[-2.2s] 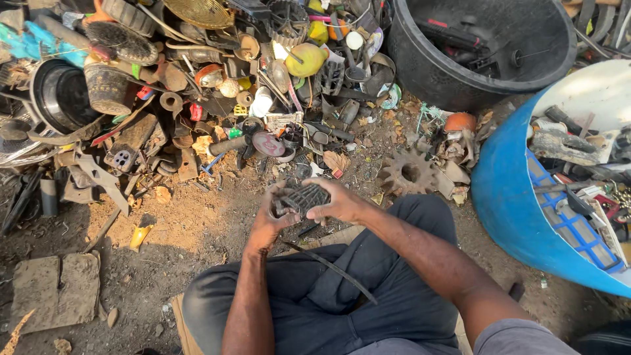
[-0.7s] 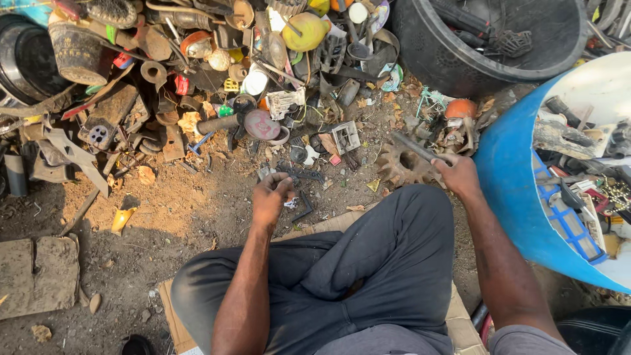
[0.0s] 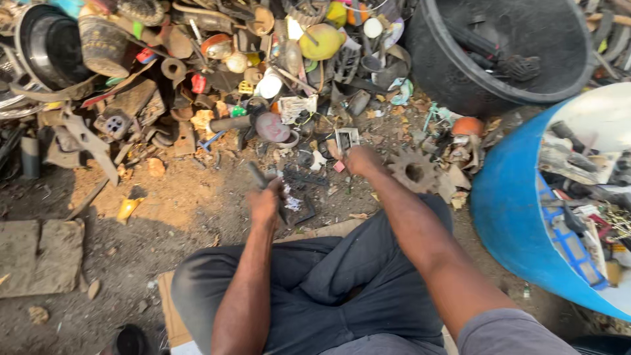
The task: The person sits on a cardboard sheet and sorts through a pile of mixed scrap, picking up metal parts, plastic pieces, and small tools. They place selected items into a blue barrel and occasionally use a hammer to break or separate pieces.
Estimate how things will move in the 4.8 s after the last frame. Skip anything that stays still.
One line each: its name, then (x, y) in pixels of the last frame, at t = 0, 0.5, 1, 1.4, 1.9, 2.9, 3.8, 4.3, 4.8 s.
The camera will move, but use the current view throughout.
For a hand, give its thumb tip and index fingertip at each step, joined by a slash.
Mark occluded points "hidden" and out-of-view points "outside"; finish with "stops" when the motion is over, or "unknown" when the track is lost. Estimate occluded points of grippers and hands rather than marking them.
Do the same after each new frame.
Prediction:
dark gray pipe: (266, 189) (256, 190) (267, 187) (260, 186) (255, 191) (259, 195) (281, 186) (338, 164) (412, 164)
white square plastic frame: (347, 140) (482, 106) hidden hidden hidden hidden hidden hidden hidden
white ridged plastic panel: (298, 107) (298, 107) (298, 107) (298, 107) (292, 113) (542, 122) (554, 156) (560, 172) (560, 172)
flat gray plastic strip: hidden hidden hidden hidden hidden hidden (322, 181) (379, 170) (412, 154)
left hand: (279, 180)/(278, 176) (261, 171)/(262, 169) (262, 180)/(261, 177) (276, 179)/(266, 175) (264, 175)/(257, 172) (276, 185)/(267, 173) (253, 168)/(272, 161) (266, 167)/(270, 164) (280, 175)/(281, 173)
right hand: (348, 162)/(353, 159) (439, 153)/(437, 150) (290, 208)/(293, 190) (301, 145)/(302, 136) (308, 113)/(307, 103) (508, 131)/(508, 123) (315, 184)/(311, 176) (364, 161)/(362, 159) (434, 147)/(436, 146)

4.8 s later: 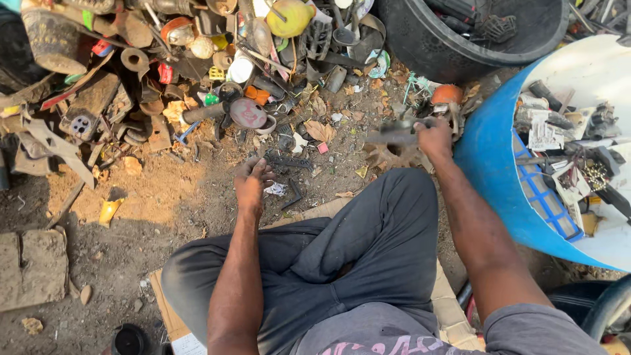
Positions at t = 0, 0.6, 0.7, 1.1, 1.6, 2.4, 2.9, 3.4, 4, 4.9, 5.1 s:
dark gray pipe: (394, 137) (383, 136) (386, 143) (475, 103) hidden hidden hidden hidden hidden hidden hidden
flat gray plastic strip: (394, 127) (390, 121) (385, 131) (376, 110) (359, 73) (355, 109) hidden hidden hidden hidden hidden
black toothed plastic strip: (290, 162) (290, 162) (290, 162) (290, 162) (290, 162) hidden hidden hidden hidden (271, 151) (237, 152)
bunch of small dark brackets and scraps: hidden hidden hidden hidden hidden hidden hidden hidden (260, 166) (229, 143) (207, 159)
left hand: (262, 161)/(263, 159) (261, 168)/(261, 165) (261, 167)/(261, 164) (260, 169)/(259, 165) (242, 164)/(245, 163) (256, 161)/(251, 160) (266, 160)/(264, 156) (258, 158)/(256, 159) (276, 164)/(272, 161) (250, 155)/(243, 150) (224, 156)/(214, 152)
right hand: (415, 118)/(417, 117) (396, 114)/(397, 122) (395, 114)/(396, 123) (481, 109)/(473, 103) (401, 86)/(399, 76) (377, 126)/(375, 128) (336, 143)/(338, 141) (284, 164)/(285, 160) (287, 162)/(286, 156) (301, 145)/(305, 148) (305, 152)/(309, 136)

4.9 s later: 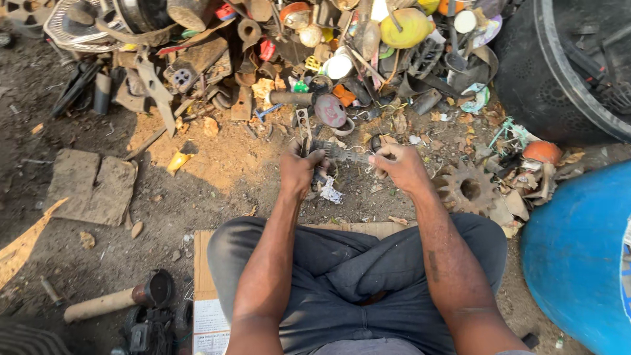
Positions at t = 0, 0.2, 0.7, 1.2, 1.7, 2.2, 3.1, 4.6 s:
black toothed plastic strip: (343, 154) (311, 145) hidden hidden hidden hidden hidden hidden
bunch of small dark brackets and scraps: (305, 133) (280, 143) (36, 200) (267, 150) (279, 158) (291, 159) (281, 166) (305, 152)
black round plastic cap: (324, 143) (324, 143) (324, 143) (323, 155) (322, 167) (338, 156) (320, 147) (353, 165)
left hand: (320, 151)/(314, 144) (296, 144)/(288, 137) (34, 189)/(35, 191) (275, 141)/(272, 139) (288, 151)/(280, 148) (299, 150)/(293, 141) (282, 155)/(272, 148) (330, 161)/(320, 146)
right hand: (372, 157)/(375, 161) (370, 164)/(378, 149) (354, 159)/(357, 142) (388, 136)/(388, 135) (312, 179)/(316, 164) (341, 153)/(348, 158) (321, 141)/(326, 138) (352, 154)/(352, 155)

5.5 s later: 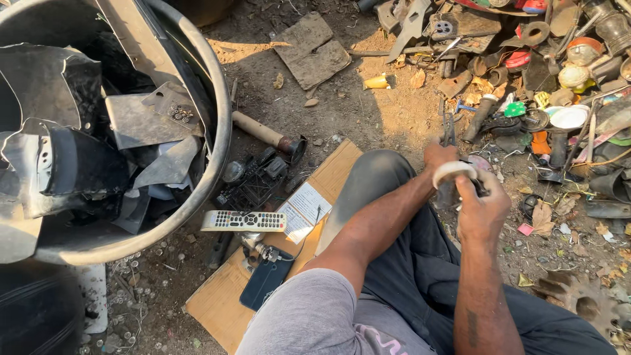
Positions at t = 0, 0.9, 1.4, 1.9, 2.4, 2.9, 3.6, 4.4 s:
round pink lid: (479, 164) (479, 164) (479, 164) (479, 164) (479, 164) (479, 164) (466, 177) (620, 333)
small pale round cup: (455, 175) (480, 214) outside outside stops
bunch of small dark brackets and scraps: (449, 136) (447, 212) (425, 173) (440, 172) (462, 176) (449, 170) (434, 158) (427, 153)
black round plastic cap: (477, 187) (610, 323) outside (593, 265) (594, 238) hidden hidden hidden
left hand: (461, 136)/(457, 130) (471, 214)/(474, 209) (429, 176)/(434, 172) (430, 181)/(447, 171) (462, 159)/(475, 166) (455, 159)/(466, 163) (443, 150)/(444, 142) (439, 132)/(443, 143)
right hand: (460, 177)/(467, 167) (476, 207)/(477, 209) outside (590, 267)/(611, 256) (585, 244)/(602, 229) (558, 256)/(565, 256) (467, 182)/(470, 192) (603, 349)/(605, 344)

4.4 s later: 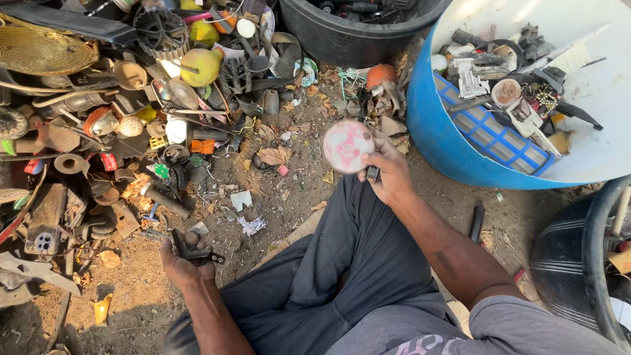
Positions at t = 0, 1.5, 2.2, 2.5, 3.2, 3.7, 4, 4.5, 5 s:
bunch of small dark brackets and scraps: (189, 250) (226, 252) (249, 256) (229, 254) outside (195, 253) (198, 254) (222, 247) (283, 102)
small black spoked wheel: (260, 160) (260, 160) (260, 160) (260, 160) (260, 160) (248, 175) (241, 184) (222, 229) (292, 97)
left hand: (167, 238)/(180, 234) (208, 240)/(221, 234) (224, 246)/(238, 236) (223, 241)/(218, 238) outside (196, 244)/(195, 242) (196, 242)/(190, 235) (215, 236)/(211, 224) (266, 91)/(274, 91)
right hand: (364, 152)/(362, 147) (358, 182)/(351, 166) (263, 226)/(254, 209) (265, 193)/(261, 178) (207, 239)/(183, 240) (256, 166)/(258, 162) (246, 179)/(246, 180) (230, 216)/(224, 211) (312, 85)/(291, 85)

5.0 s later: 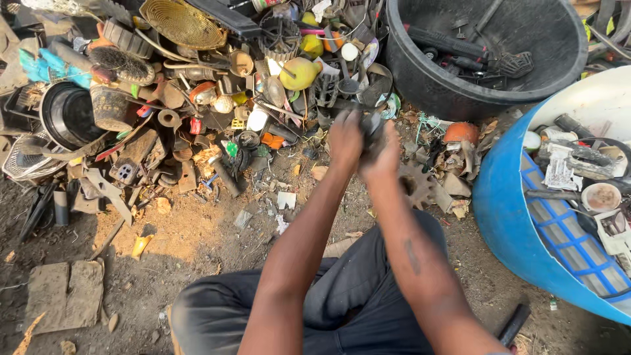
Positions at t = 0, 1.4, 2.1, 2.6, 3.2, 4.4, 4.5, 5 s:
small black spoked wheel: (372, 126) (483, 52) (483, 52) (483, 52) (483, 52) (483, 52) (483, 52) hidden
crumpled white scrap: (282, 225) (282, 225) (282, 225) (282, 225) (408, 134) (436, 126) stops
short brown tube: (225, 176) (225, 176) (225, 176) (225, 176) (225, 176) (225, 176) (225, 176) (239, 174)
left hand: (353, 114)/(358, 116) (243, 211)/(242, 208) (252, 208)/(247, 204) (260, 213)/(251, 211) (273, 199)/(269, 198) (260, 207)/(252, 203) (248, 205)/(238, 203) (254, 187)/(252, 181)
right hand: (396, 122)/(376, 115) (361, 142)/(353, 134) (341, 187)/(340, 180) (395, 182)/(391, 167) (389, 162)/(409, 135) (406, 140)/(414, 126) (463, 192)/(460, 184) (581, 309)/(599, 302)

